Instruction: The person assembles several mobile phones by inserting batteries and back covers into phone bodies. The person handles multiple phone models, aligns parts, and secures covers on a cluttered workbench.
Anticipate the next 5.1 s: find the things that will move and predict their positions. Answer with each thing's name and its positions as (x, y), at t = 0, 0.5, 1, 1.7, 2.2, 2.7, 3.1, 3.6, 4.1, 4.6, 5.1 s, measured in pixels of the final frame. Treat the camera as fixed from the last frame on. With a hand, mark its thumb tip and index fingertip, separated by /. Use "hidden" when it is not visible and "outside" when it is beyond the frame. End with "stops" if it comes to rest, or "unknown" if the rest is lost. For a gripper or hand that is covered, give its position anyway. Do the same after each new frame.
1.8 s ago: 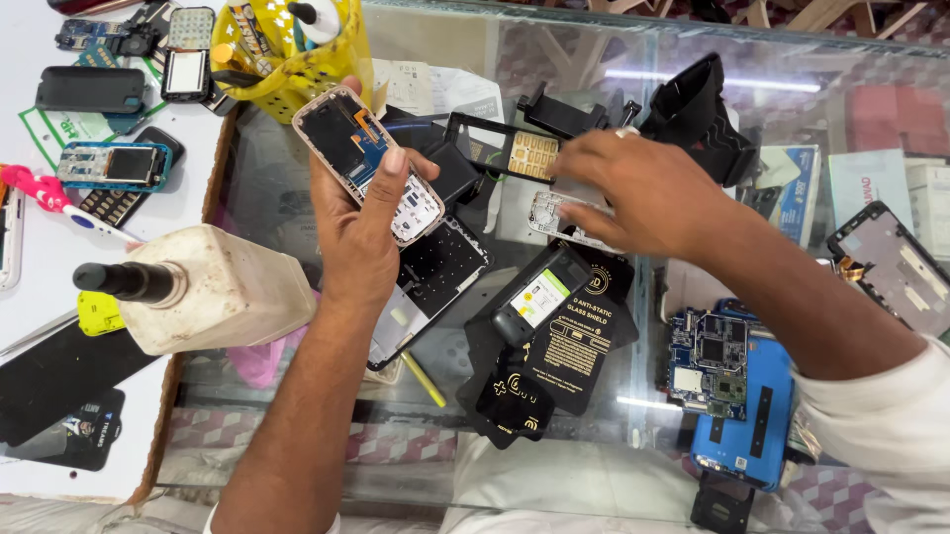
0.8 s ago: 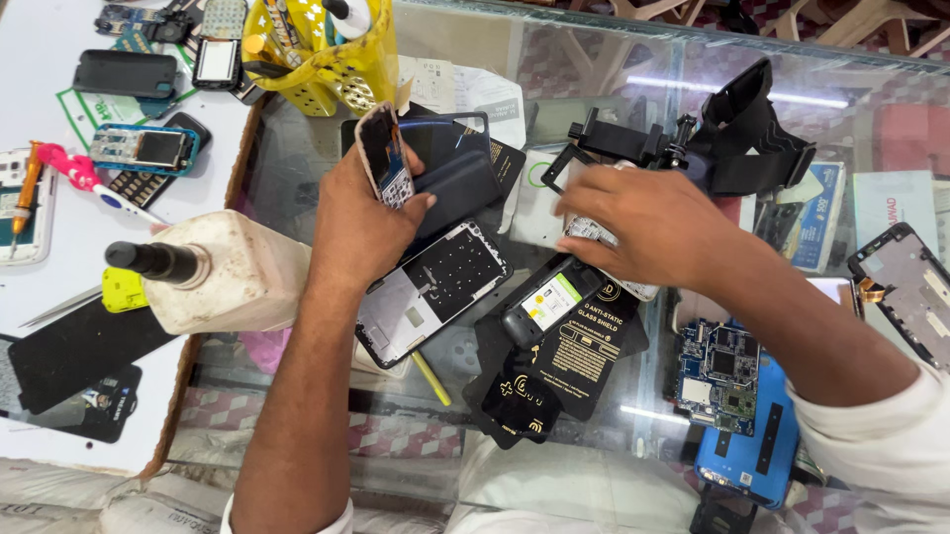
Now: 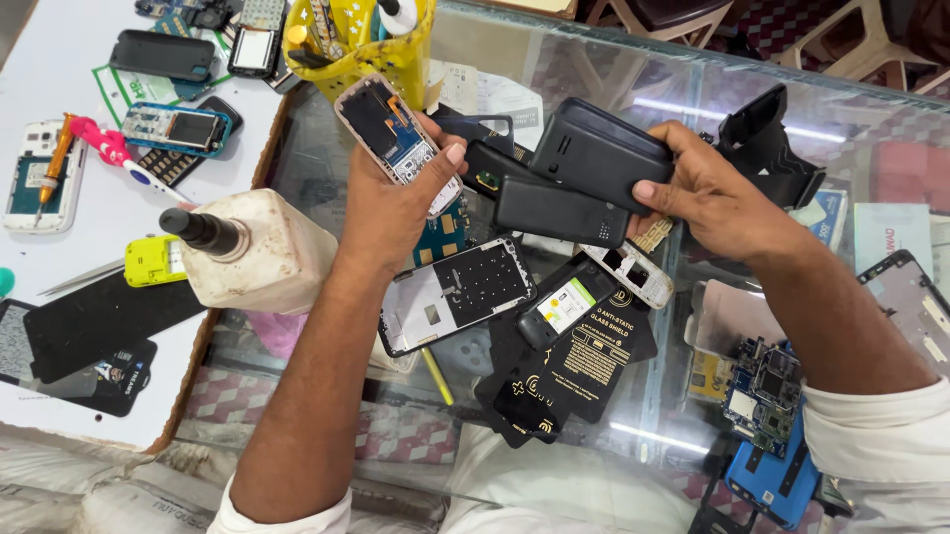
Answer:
rose-gold keypad phone body: (398, 142) (419, 144) (418, 148) (468, 152) (561, 170) (571, 185) (572, 179) (574, 209) (575, 238) (576, 268) (482, 125)
white inner phone frame: (631, 271) (631, 271) (608, 239) (608, 225) (635, 248) stops
stack of dark back covers: (589, 174) (635, 221) (640, 336) stops
small black back cover: (490, 166) (490, 166) (490, 166) (528, 228) (555, 199) (551, 196) (549, 185) hidden hidden hidden hidden
blue keypad phone body: (175, 128) (175, 128) (175, 128) (175, 128) (175, 128) (175, 128) (175, 128) (175, 128) (229, 141) (428, 172) (573, 171)
black faceplate with black and gold keys: (175, 157) (175, 157) (175, 157) (175, 157) (175, 157) (175, 157) (175, 157) (175, 157) (235, 164) (418, 197) (542, 202)
dark grey keypad phone back shell: (163, 53) (163, 53) (163, 53) (163, 53) (163, 53) (163, 53) (163, 53) (163, 53) (206, 64) (279, 89) (279, 89)
left hand: (458, 150)/(440, 136) (464, 170)/(452, 145) (452, 131)/(461, 148) (484, 171)/(466, 135) (576, 207)/(574, 154) (584, 219)/(581, 161) (576, 217)/(575, 175) (525, 187)/(514, 152) (534, 203)/(530, 162) (568, 281)/(577, 236) (511, 145)/(487, 86)
right hand: (634, 188)/(627, 155) (691, 207)/(660, 170) (619, 290)/(617, 246) (583, 232)/(576, 216) (600, 143)/(600, 135) (592, 172)/(594, 131) (614, 152)/(606, 120) (244, 157)/(187, 99) (281, 167)/(238, 123) (473, 195)/(423, 160) (613, 207)/(579, 149)

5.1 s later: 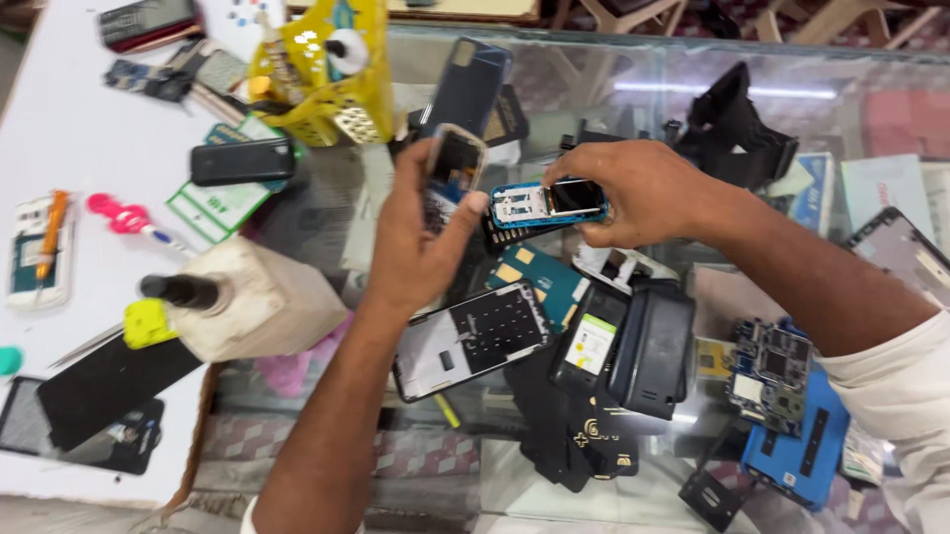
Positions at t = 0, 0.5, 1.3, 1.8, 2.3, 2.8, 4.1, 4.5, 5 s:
rose-gold keypad phone body: (450, 178) (488, 214) (553, 217) (560, 217) (595, 260) (609, 261) hidden (528, 219) hidden
blue keypad phone body: (548, 202) (641, 260) (651, 277) (677, 261) stops
black faceplate with black and gold keys: (522, 233) (572, 262) (572, 262) (599, 261) (594, 261) (593, 263) hidden (535, 216) hidden
white bottle with black nozzle: (255, 301) (255, 301) (255, 301) (255, 301) (255, 301) (255, 301) (255, 301) (235, 353) (247, 340)
left hand: (481, 195)/(449, 140) (509, 244)/(490, 167) (550, 244)/(573, 198) (556, 242)/(562, 183) (598, 282)/(599, 206) (597, 279)/(607, 229) (522, 219)/(535, 178) (512, 231)/(529, 190) (520, 220)/(521, 192)
right hand: (593, 232)/(551, 179) (666, 245)/(635, 222) (615, 271)/(606, 215) (659, 250)/(651, 241) (641, 249)/(653, 219) (635, 289)/(638, 208) (524, 327)/(490, 230) (241, 424)/(173, 306) (318, 238)/(245, 222)

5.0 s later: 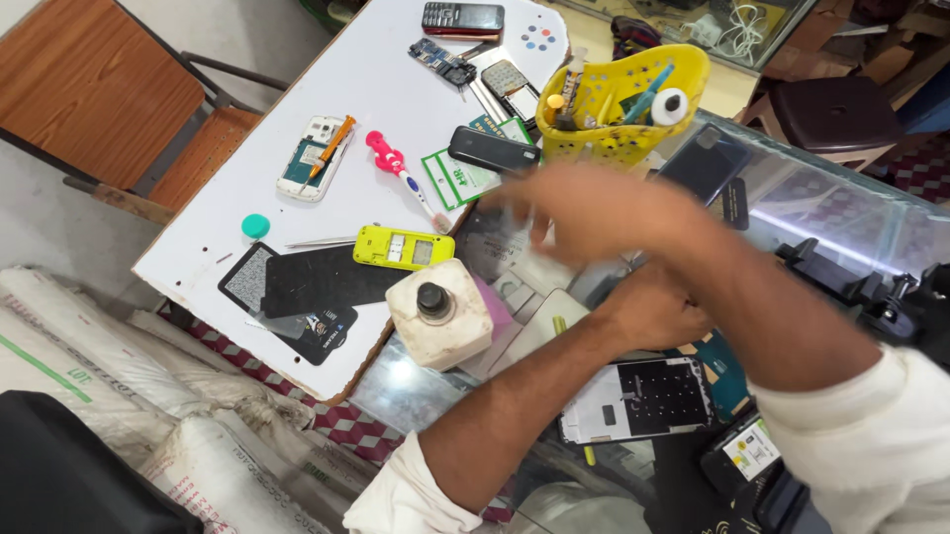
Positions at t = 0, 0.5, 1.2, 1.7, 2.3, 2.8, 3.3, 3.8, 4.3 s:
rose-gold keypad phone body: hidden hidden (738, 275) (733, 287) (783, 286) (774, 305) (791, 319) (770, 308) (786, 308)
black faceplate with black and gold keys: hidden hidden hidden (735, 287) (784, 286) (772, 305) (791, 319) (773, 308) (785, 308)
black faceplate with translucent keypad: (512, 89) (511, 67) (507, 51) (820, 302) (873, 375) (820, 369) (839, 356) (819, 358) (819, 358)
small white-backed LCD screen: hidden hidden hidden hidden hidden (870, 376) (894, 344) (925, 327) (891, 344)
left hand: (718, 307)/(726, 282) (722, 310)/(718, 256) (720, 286)/(736, 254) (738, 255)/(760, 278) (757, 289)/(776, 240) (769, 319)/(772, 292) (808, 365)/(793, 306) (781, 313)/(764, 287) (801, 308)/(797, 290)
right hand: (548, 246)/(492, 206) (527, 113)/(540, 73) (543, 53)/(537, 32) (880, 306)/(890, 309) (920, 379)/(940, 380) (896, 372)/(890, 351) (865, 371)/(887, 360) outside (942, 353)/(930, 322)

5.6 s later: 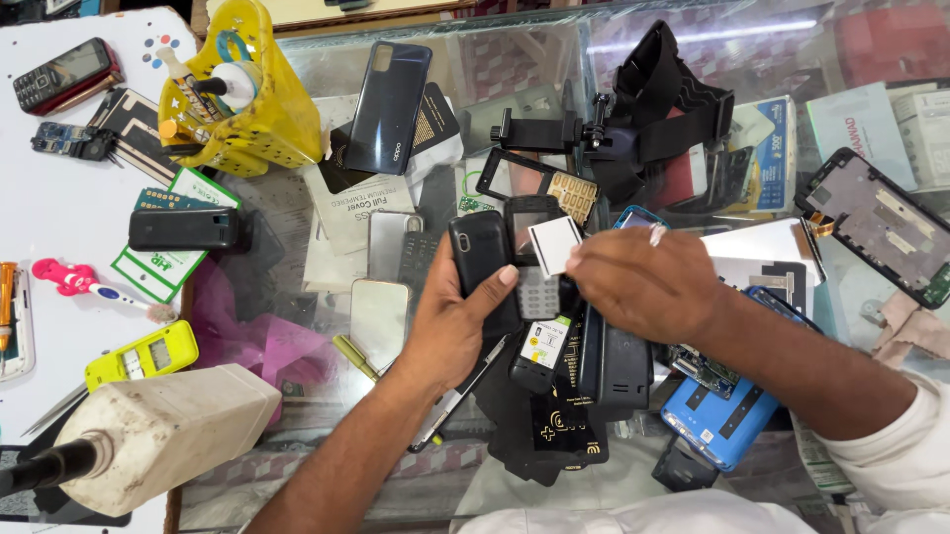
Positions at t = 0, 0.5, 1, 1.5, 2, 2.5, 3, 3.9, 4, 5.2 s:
rose-gold keypad phone body: (485, 271) (502, 287) (503, 286) (504, 286) (505, 288) (505, 289) (496, 275) (531, 286) (527, 287) (511, 293)
small black back cover: (485, 271) (502, 287) (503, 286) (504, 286) (505, 288) (505, 289) (496, 275) (531, 286) (527, 287) hidden
black faceplate with translucent keypad: (536, 260) (550, 263) (549, 258) (549, 257) (549, 256) (556, 272) (546, 263) hidden hidden hidden
left hand: (513, 268)/(502, 232) (529, 291)/(523, 236) (530, 291)/(516, 226) (531, 292)/(517, 223) (532, 292)/(518, 223) (530, 297)/(527, 234) (519, 276)/(492, 221) (550, 320)/(518, 214) (541, 322)/(512, 217) (512, 308)/(519, 215)
right hand: (579, 270)/(578, 264) (568, 267)/(556, 257) (555, 275)/(556, 250) (565, 276)/(563, 268) (552, 266)/(549, 248) (563, 264)/(570, 193) (557, 291)/(548, 197) (567, 261)/(540, 231) (568, 273)/(531, 225) (545, 367)/(536, 208)

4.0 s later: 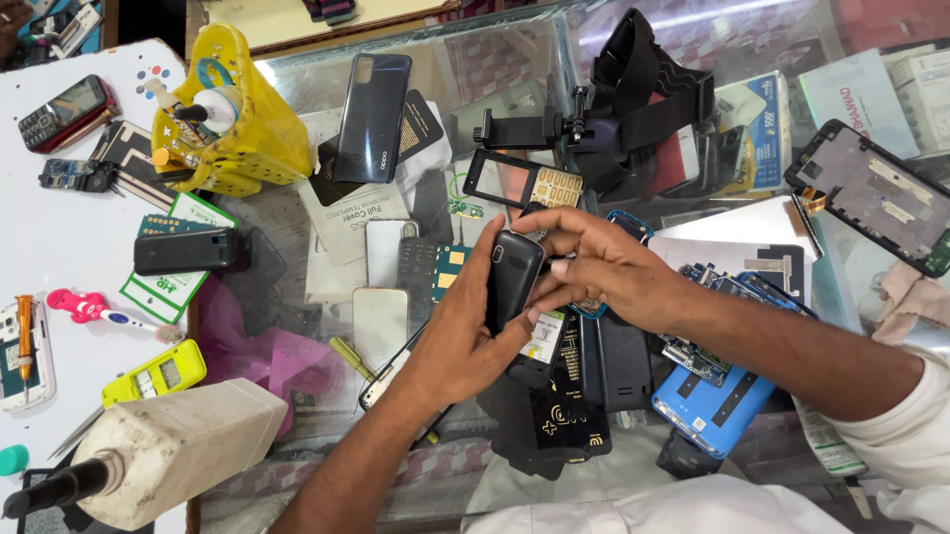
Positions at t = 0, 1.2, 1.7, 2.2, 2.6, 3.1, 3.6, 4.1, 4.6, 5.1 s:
rose-gold keypad phone body: (514, 285) (497, 292) (500, 295) (513, 287) (498, 278) (484, 271) (493, 273) (483, 276) (486, 276) (508, 278)
black faceplate with translucent keypad: hidden hidden hidden (540, 254) (527, 281) (527, 267) (536, 266) (526, 269) (526, 271) (543, 244)
small white-backed LCD screen: hidden hidden hidden hidden (528, 257) (525, 242) (535, 241) (522, 246) (525, 248) (540, 235)
left hand: (529, 319)/(494, 217) (496, 307)/(502, 214) (517, 330)/(507, 212) (539, 331)/(507, 215) (534, 311)/(498, 211) (518, 299)/(487, 208) (528, 321)/(492, 210) (508, 313)/(489, 209) (506, 314)/(492, 210) (553, 333)/(494, 215)
right hand: (553, 269)/(515, 223) (536, 363)/(515, 207) (523, 362)/(511, 213) (544, 278)/(534, 218) (552, 260)/(534, 223) (535, 279)/(542, 259) (544, 281)/(560, 265) (537, 284)/(541, 265) (536, 271)/(536, 202) (537, 265)/(542, 203)

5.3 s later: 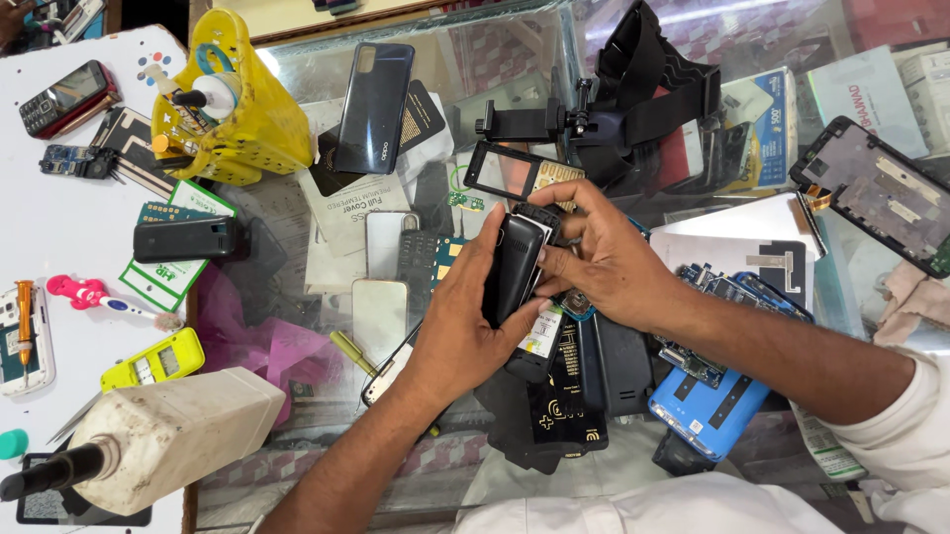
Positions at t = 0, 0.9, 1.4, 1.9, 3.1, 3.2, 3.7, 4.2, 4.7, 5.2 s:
rose-gold keypad phone body: (514, 271) (519, 269) (518, 254) (533, 259) (517, 255) (515, 255) (516, 248) (521, 260) (532, 267) (519, 254)
black faceplate with black and gold keys: hidden hidden hidden (533, 262) (517, 255) (515, 255) (516, 248) (522, 263) (532, 268) (522, 257)
black faceplate with translucent keypad: (542, 234) (546, 231) (538, 225) (530, 219) stops
left hand: (546, 304)/(492, 197) (551, 314)/(509, 203) (515, 278)/(511, 235) (514, 282)/(514, 240) (514, 290)/(496, 222) (513, 291)/(497, 220) (499, 263)/(498, 219) (512, 286)/(508, 246) (509, 284)/(507, 263) (496, 275)/(497, 247)
right hand: (538, 254)/(534, 203) (543, 249)/(524, 215) (562, 233)/(539, 199) (568, 263)/(553, 227) (568, 287)/(556, 206) (567, 284)/(552, 208) (569, 273)/(548, 202) (583, 247)/(562, 217) (567, 264)/(555, 237) (577, 253)/(563, 225)

